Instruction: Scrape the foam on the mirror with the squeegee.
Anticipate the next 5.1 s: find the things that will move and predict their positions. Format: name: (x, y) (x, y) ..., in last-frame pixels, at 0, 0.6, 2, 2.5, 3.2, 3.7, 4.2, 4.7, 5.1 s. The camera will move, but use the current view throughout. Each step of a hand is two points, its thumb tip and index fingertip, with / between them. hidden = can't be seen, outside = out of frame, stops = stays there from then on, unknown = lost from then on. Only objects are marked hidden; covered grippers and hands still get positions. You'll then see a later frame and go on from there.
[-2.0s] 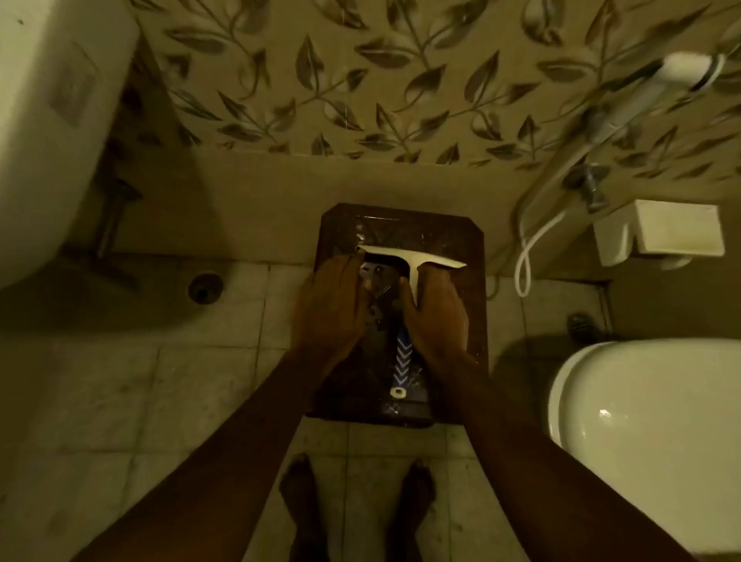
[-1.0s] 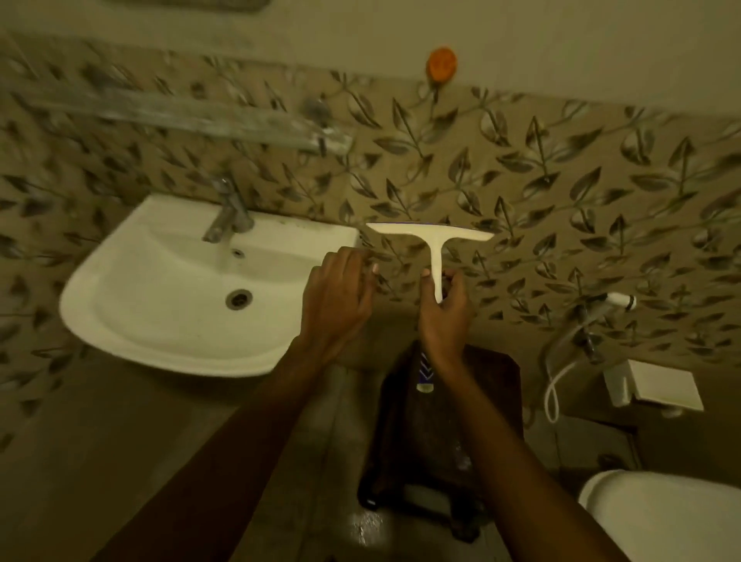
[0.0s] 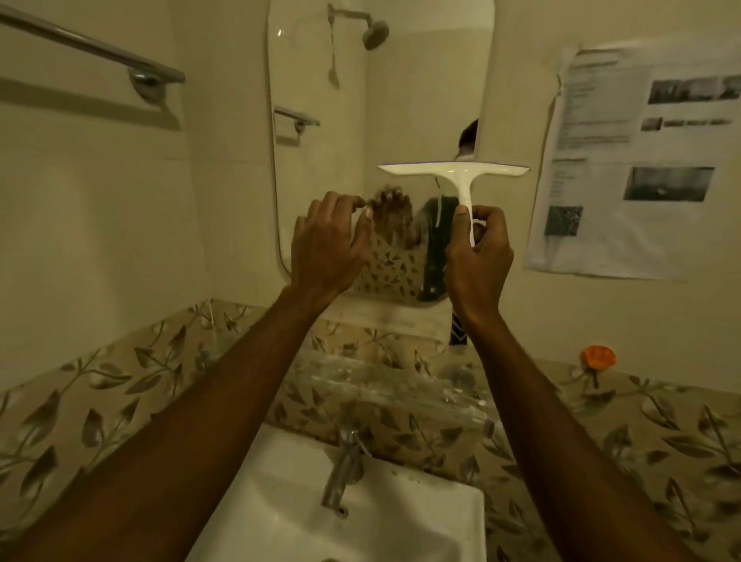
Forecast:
white squeegee with blue patterned handle: (465, 226) (435, 94) (447, 27) (438, 144) (438, 144) (450, 96) (450, 88) (422, 209) (436, 175)
left hand: (365, 211)/(360, 208) (290, 106)/(276, 100) (259, 92)/(276, 126) (257, 96)/(277, 123) (256, 98)/(279, 132) (259, 101)/(278, 134) (260, 102)/(276, 137) (260, 111)/(276, 147) (264, 136)/(278, 171)
right hand: (463, 209)/(461, 217) (440, 56)/(447, 63) outside/(440, 11) (438, 85)/(436, 131) (436, 84)/(435, 131) (439, 35)/(447, 76) (440, 25)/(444, 71) (420, 160)/(420, 198) (436, 117)/(434, 159)

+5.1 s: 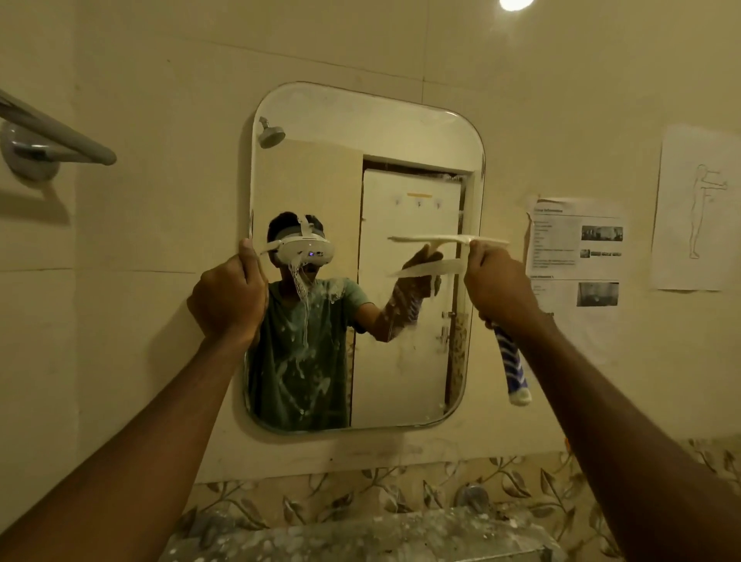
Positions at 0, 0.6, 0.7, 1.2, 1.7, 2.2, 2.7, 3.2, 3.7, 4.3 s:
white squeegee with blue patterned handle: (490, 295) (497, 315) (494, 334) (490, 374) (475, 450) (478, 440) (478, 412) (462, 513) (450, 348) (439, 146)
left hand: (243, 241)/(248, 281) (241, 250)/(242, 285) (242, 253)/(244, 288) (242, 257)/(244, 288) (241, 267)/(244, 294) (240, 270)/(243, 289) (237, 272)/(242, 292) (235, 272)/(248, 296) (241, 232)/(230, 254) (243, 125)/(248, 155)
right hand: (472, 240)/(464, 276) (478, 260)/(471, 298) (476, 281)/(469, 318) (473, 324)/(464, 359) (462, 404)/(456, 437) (464, 394)/(457, 426) (466, 367)/(459, 392) (453, 461)/(447, 489) (440, 292)/(427, 329) (422, 81)/(422, 115)

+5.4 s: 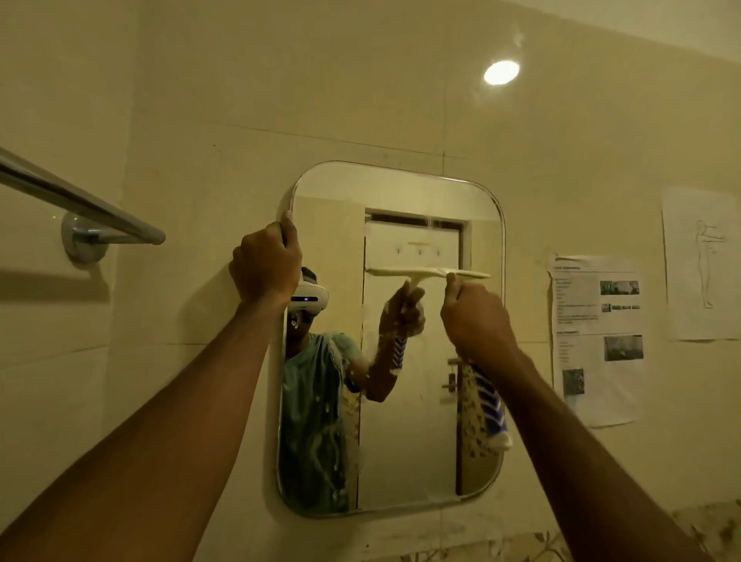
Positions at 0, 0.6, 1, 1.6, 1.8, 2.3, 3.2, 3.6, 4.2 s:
white squeegee with blue patterned handle: (465, 331) (463, 333) (470, 282) (461, 367) (454, 338) (451, 442) (454, 415) (453, 525) (453, 514)
left hand: (286, 210)/(286, 243) (285, 213)/(285, 245) (290, 219)/(283, 257) (287, 261)/(280, 294) (286, 280)/(275, 310) (287, 317)/(277, 354) (286, 325)/(281, 344) stops
right hand: (451, 271)/(446, 311) (449, 277)/(438, 310) (457, 224)/(450, 265) (446, 310)/(436, 348) (441, 280)/(432, 319) (441, 384)/(428, 422) (441, 362)/(431, 401) (443, 478)/(433, 514) (441, 468)/(430, 504)

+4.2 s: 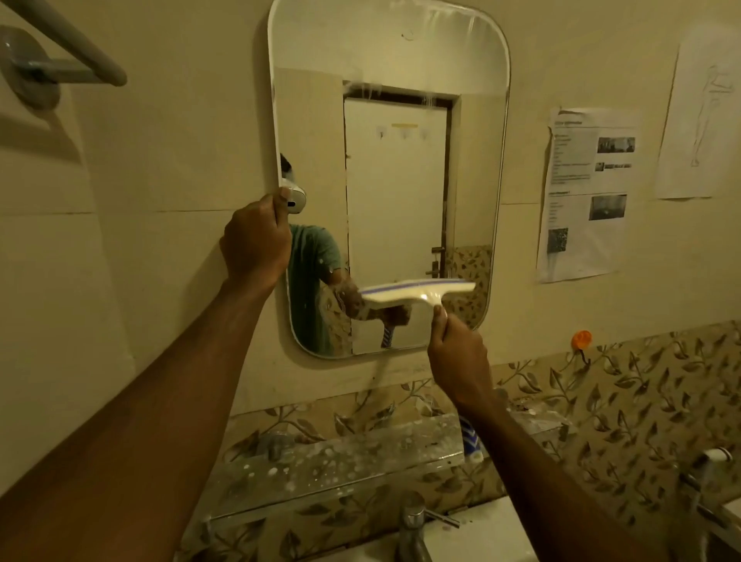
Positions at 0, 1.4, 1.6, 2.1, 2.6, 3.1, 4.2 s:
white squeegee with blue patterned handle: (448, 343) (462, 405) (459, 335) (408, 101) (385, 112) (394, 103) (367, 309)
left hand: (280, 186)/(277, 205) (281, 186)/(277, 202) (280, 186)/(277, 216) (241, 72)/(265, 140) (221, 41)/(277, 128) (214, 63)/(278, 132) (246, 99)/(269, 133)
right hand: (438, 310)/(428, 339) (453, 365)/(441, 396) (452, 295)/(441, 312) (397, 30)/(387, 71) (356, 46)/(361, 74) (368, 31)/(368, 76) (343, 273)/(349, 274)

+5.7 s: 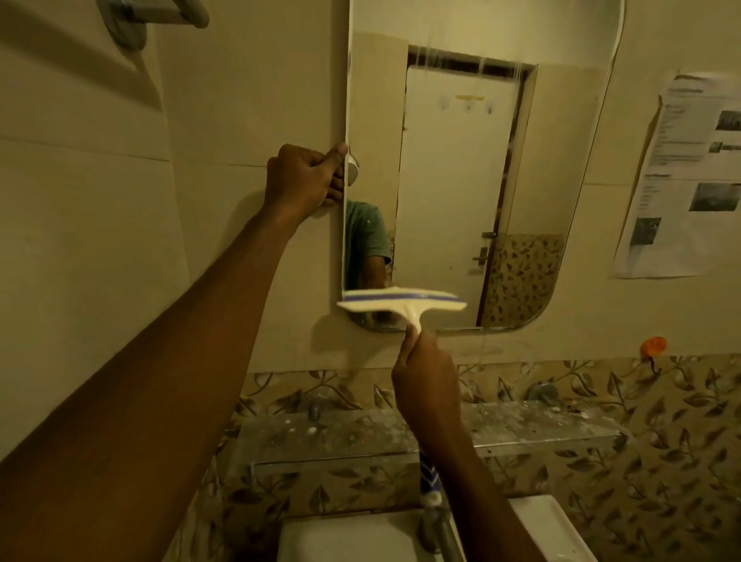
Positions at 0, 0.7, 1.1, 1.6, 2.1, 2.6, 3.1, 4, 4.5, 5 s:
white squeegee with blue patterned handle: (419, 369) (419, 383) (430, 407) (433, 350) (485, 311) (439, 304) (558, 307) (566, 248) (475, 203) (450, 146)
left hand: (347, 142)/(345, 173) (346, 142)/(343, 183) (350, 183)/(341, 219) (331, 184)/(344, 225) (334, 185)/(352, 224) (327, 186)/(352, 223) (330, 187)/(351, 229) (325, 169)/(338, 211) (327, 93)/(340, 133) (337, 41)/(358, 96)
right hand: (411, 326)/(407, 341) (408, 338)/(406, 355) (419, 365)/(417, 384) (393, 341)/(403, 343) (462, 296)/(457, 294) (407, 290)/(422, 313) (539, 288)/(554, 314) (546, 223)/(557, 245) (456, 179)/(452, 193) (423, 114)/(437, 152)

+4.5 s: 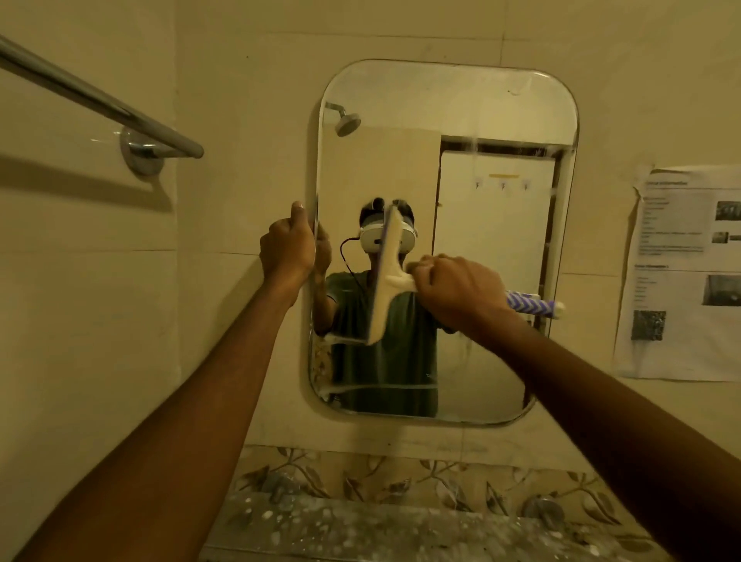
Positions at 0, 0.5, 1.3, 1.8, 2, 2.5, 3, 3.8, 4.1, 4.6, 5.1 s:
white squeegee with blue patterned handle: (438, 290) (403, 240) (394, 188) (527, 196) (429, 153) (544, 134) (473, 124) (530, 133) (534, 194) (547, 143) (557, 146)
left hand: (293, 199)/(312, 227) (299, 161)/(320, 200) (301, 121)/(322, 159) (307, 122)/(323, 157) (306, 103)/(326, 140) (299, 112)/(318, 143) (295, 116)/(314, 149) (302, 119)/(315, 149) (304, 119)/(318, 150) (310, 122)/(321, 155) (312, 129)/(319, 156)
right hand: (415, 268)/(418, 279) (374, 214)/(393, 244) (365, 158)/(384, 189) (498, 184)/(525, 203) (401, 124)/(425, 155) (533, 114)/(547, 141) (460, 98)/(478, 120) (512, 77)/(508, 100) (512, 156)/(514, 157) (522, 86)/(524, 116) (536, 79)/(532, 120)

